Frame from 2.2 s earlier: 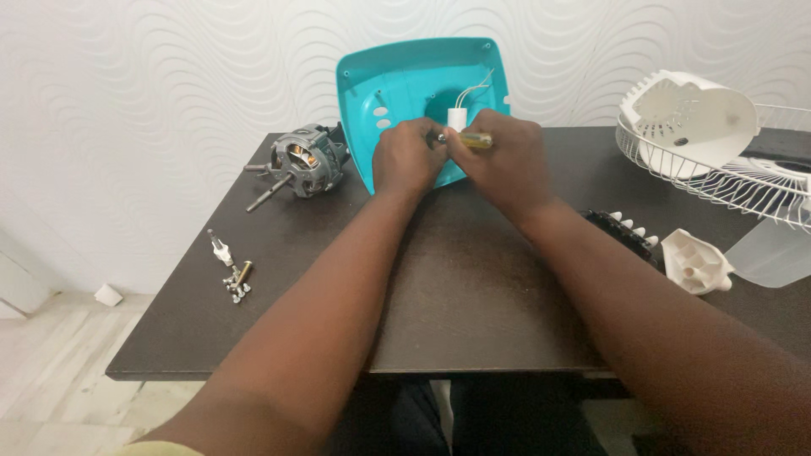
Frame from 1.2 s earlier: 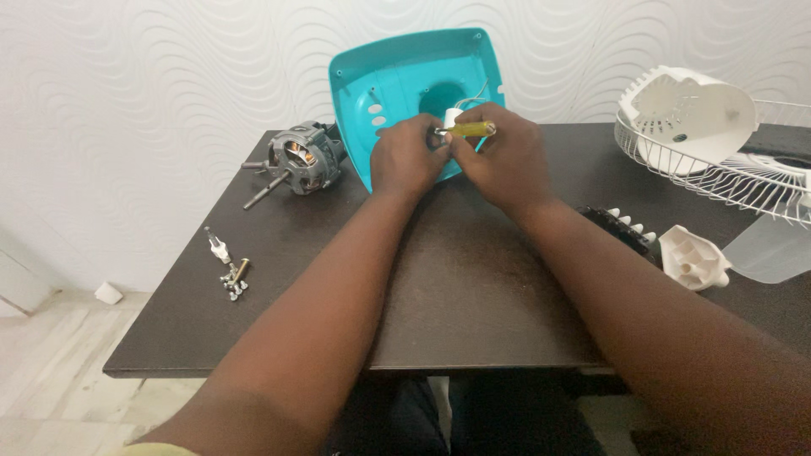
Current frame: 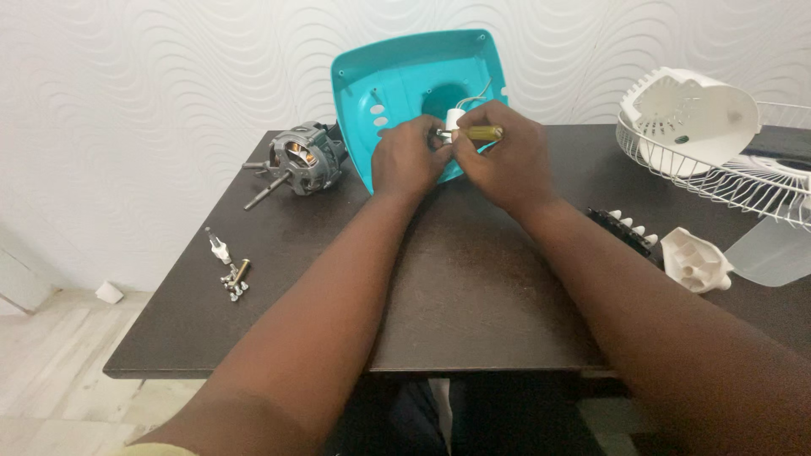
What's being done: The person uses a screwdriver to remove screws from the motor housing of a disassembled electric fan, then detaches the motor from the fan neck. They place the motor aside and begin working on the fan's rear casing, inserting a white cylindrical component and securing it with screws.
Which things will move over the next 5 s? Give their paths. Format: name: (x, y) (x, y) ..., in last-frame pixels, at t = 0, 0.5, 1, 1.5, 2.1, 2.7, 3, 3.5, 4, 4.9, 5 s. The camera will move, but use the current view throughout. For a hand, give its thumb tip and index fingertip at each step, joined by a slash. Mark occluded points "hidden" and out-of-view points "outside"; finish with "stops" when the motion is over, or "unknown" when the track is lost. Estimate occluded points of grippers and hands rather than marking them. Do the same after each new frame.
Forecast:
right hand: (457, 134)/(464, 126) (452, 125)/(463, 120) (459, 115)/(487, 148) (455, 135)/(461, 126) (456, 141)/(461, 127) (447, 124)/(457, 116) (447, 121)/(461, 121) (448, 129)/(478, 136) (463, 129)/(471, 122) stops

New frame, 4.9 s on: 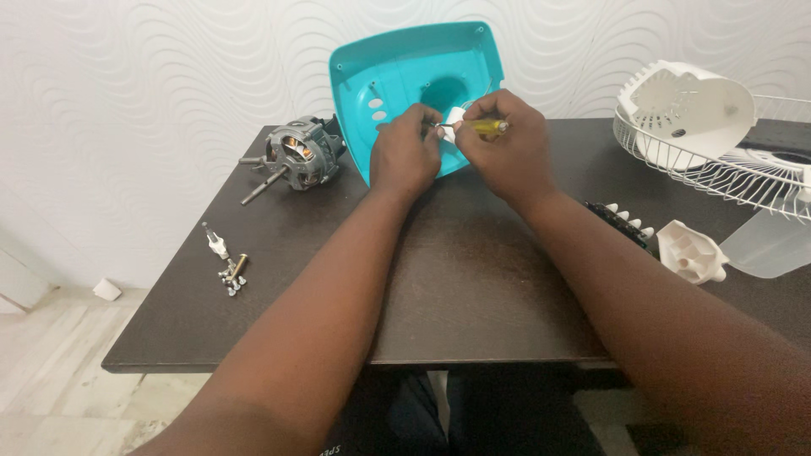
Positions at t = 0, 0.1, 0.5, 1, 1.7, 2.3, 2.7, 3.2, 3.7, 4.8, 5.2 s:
left hand: (441, 132)/(436, 121) (443, 133)/(436, 120) (450, 150)/(435, 123) (447, 147)/(433, 122) (446, 144)/(433, 124) (447, 144)/(434, 129) (451, 140)/(435, 125) (454, 146)/(434, 119) stops
right hand: (460, 124)/(471, 119) (460, 125)/(469, 120) (462, 130)/(467, 117) (469, 133)/(462, 122) (457, 122)/(461, 108) (447, 117)/(464, 113) (444, 114)/(477, 119) (462, 119)/(471, 115) (467, 126)/(474, 119) (459, 125)/(477, 109) (455, 120)/(471, 110)

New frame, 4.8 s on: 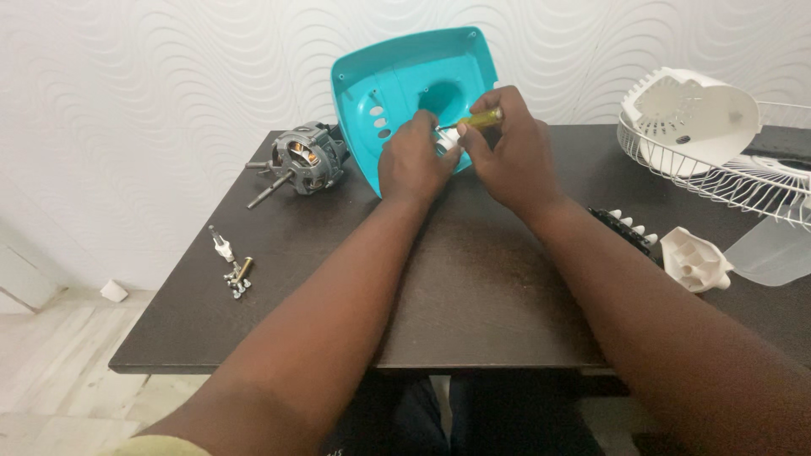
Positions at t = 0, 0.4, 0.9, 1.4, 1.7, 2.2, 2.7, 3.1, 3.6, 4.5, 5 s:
right hand: (462, 128)/(479, 113) (458, 123)/(474, 114) (458, 117)/(482, 138) (454, 129)/(464, 118) (464, 127)/(477, 117) (459, 123)/(479, 106) (463, 127)/(476, 122) (457, 130)/(473, 129) (455, 133)/(465, 124) (449, 113)/(478, 127) (445, 129)/(474, 131)

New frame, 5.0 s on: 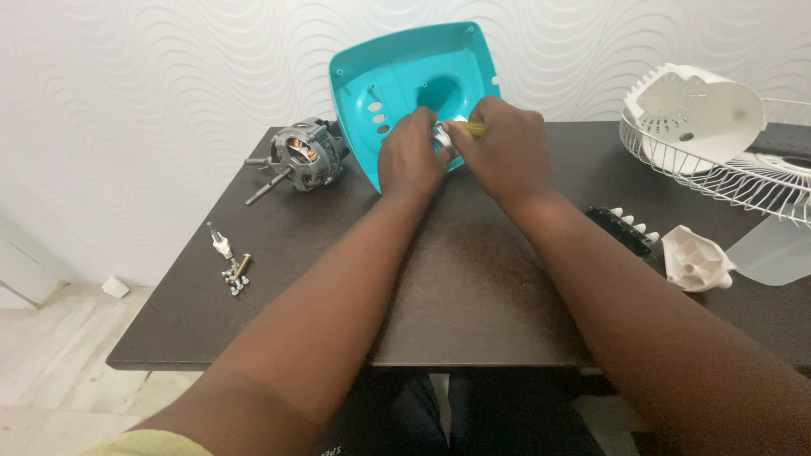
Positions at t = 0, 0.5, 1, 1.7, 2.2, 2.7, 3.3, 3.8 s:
yellow-handled screwdriver: (470, 128) (471, 126) (489, 116) (503, 114) (497, 118) (504, 113) (502, 101) (487, 110)
white cylindrical capacitor with wires: (444, 136) (446, 137) (454, 130) (458, 133) (443, 105) (447, 107) (448, 108) (459, 112)
left hand: (452, 149)/(431, 122) (454, 143)/(431, 120) (455, 149)/(434, 116) (442, 140)/(431, 113) (450, 129)/(427, 122) stops
right hand: (446, 126)/(475, 128) (456, 124)/(470, 121) (471, 108)/(481, 116) (495, 105)/(500, 111) (484, 112)/(489, 116) (488, 101)/(493, 103) (486, 88)/(487, 88) (459, 131)/(473, 100)

